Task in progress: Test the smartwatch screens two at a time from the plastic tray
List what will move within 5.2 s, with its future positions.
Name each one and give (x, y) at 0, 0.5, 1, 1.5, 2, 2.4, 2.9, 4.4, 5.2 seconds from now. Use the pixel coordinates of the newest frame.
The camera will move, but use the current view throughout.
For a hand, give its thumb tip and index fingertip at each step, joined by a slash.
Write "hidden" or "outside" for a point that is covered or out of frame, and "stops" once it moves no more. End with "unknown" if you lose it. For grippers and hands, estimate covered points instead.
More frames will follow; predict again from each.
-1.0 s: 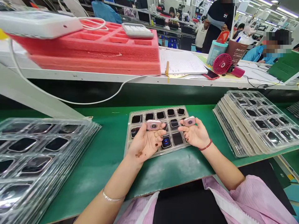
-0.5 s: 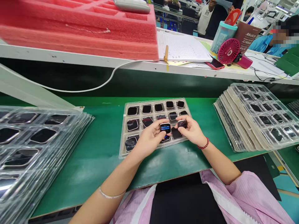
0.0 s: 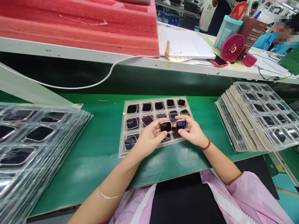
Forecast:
pink square smartwatch: (165, 126) (165, 127) (164, 127) (165, 127) (164, 129) (165, 128) (165, 125) (159, 129) hidden
pink square smartwatch: (181, 124) (181, 125) (181, 126) (181, 127) (181, 128) (183, 127) (183, 126) (187, 127) hidden
left hand: (170, 132)/(169, 121) (170, 130)/(169, 122) (169, 132)/(169, 122) (170, 131)/(169, 122) (170, 129)/(170, 125) (169, 130)/(170, 122) (169, 133)/(169, 117) (168, 133)/(163, 124) unknown
right hand: (177, 131)/(175, 119) (178, 132)/(174, 121) (179, 132)/(174, 122) (178, 131)/(174, 122) (178, 130)/(174, 124) (178, 132)/(175, 124) (180, 132)/(176, 122) (188, 131)/(177, 120) unknown

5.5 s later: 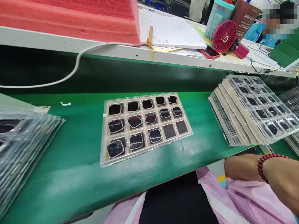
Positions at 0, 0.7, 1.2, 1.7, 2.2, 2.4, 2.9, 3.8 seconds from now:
pink square smartwatch: hidden (174, 123) (175, 124) (176, 122) (169, 129) (169, 129) (168, 131) (177, 124)

